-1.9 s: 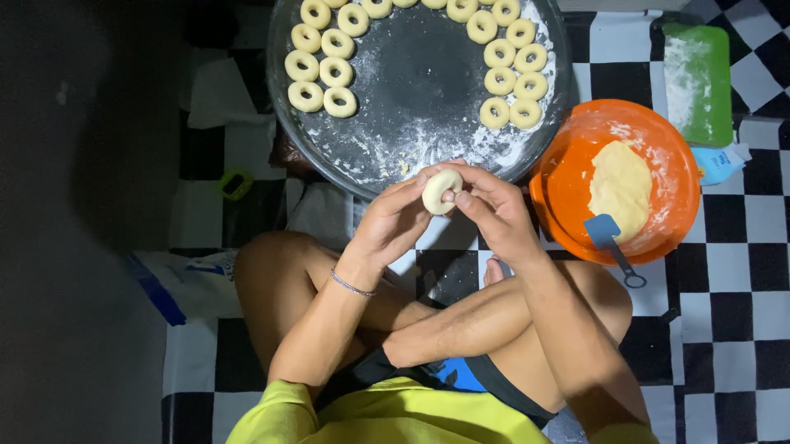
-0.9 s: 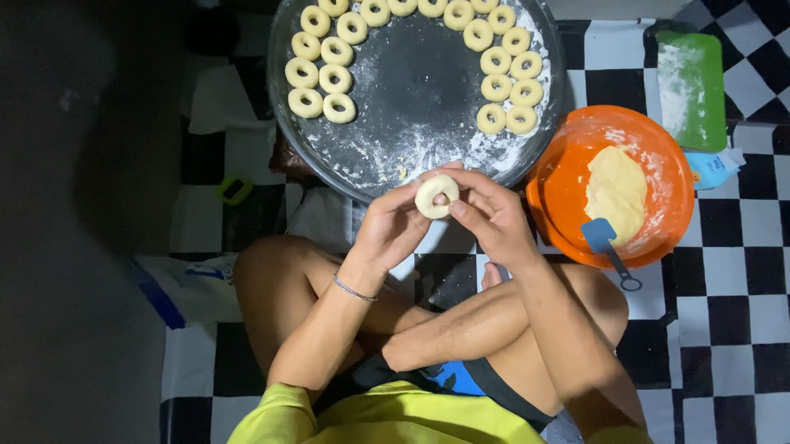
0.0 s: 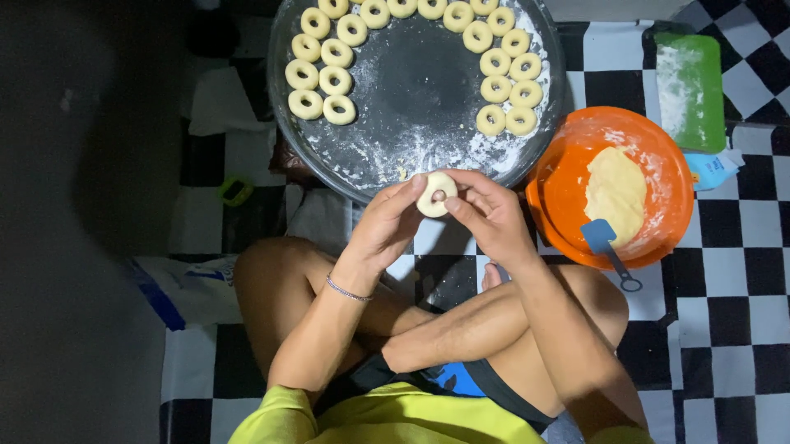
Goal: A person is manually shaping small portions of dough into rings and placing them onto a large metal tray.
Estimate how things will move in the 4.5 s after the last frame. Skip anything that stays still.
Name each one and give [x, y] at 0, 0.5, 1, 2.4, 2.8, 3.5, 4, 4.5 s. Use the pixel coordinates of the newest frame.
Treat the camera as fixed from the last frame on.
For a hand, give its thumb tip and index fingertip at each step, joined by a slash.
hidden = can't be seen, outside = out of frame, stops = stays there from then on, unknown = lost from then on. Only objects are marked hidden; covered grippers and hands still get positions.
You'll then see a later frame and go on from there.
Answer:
left hand: [418, 177]/[441, 184] [416, 172]/[438, 192] [413, 168]/[432, 199] [411, 173]/[448, 185] [413, 175]/[449, 180] [421, 181]/[455, 181] [421, 192]/[438, 214] [415, 185]/[451, 175]

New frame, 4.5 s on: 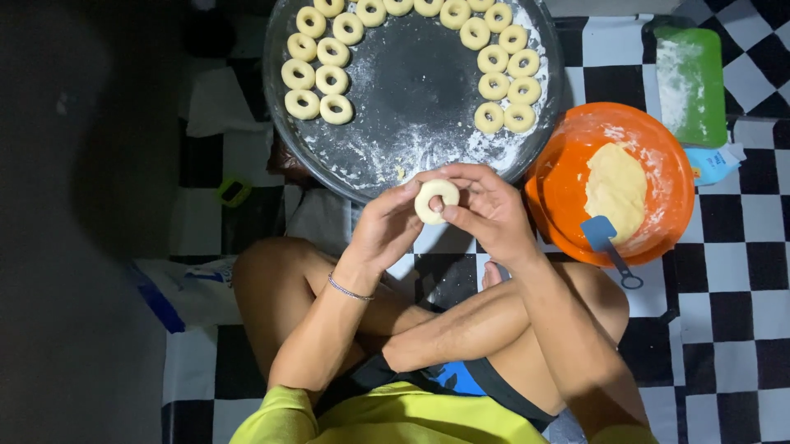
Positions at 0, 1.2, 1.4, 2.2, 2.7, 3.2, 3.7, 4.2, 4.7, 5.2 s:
pale dough ring: [436, 201] [435, 200] [434, 200] [435, 201] [436, 192] [437, 196] [433, 198] [445, 186] [444, 190] [439, 194]
left hand: [414, 182]/[451, 173] [415, 180]/[444, 184] [409, 174]/[444, 181] [419, 178]/[446, 189] [415, 172]/[453, 166] [414, 184]/[440, 190] [411, 189]/[439, 188] [412, 171]/[440, 182] [419, 180]/[439, 187] [415, 174]/[445, 171]
right hand: [440, 213]/[442, 170] [449, 199]/[440, 176] [443, 199]/[435, 177] [448, 197]/[436, 178] [456, 193]/[442, 178] [449, 199]/[440, 169] [441, 208]/[440, 172] [456, 187]/[463, 160] [451, 201]/[465, 157] [443, 202]/[445, 171]

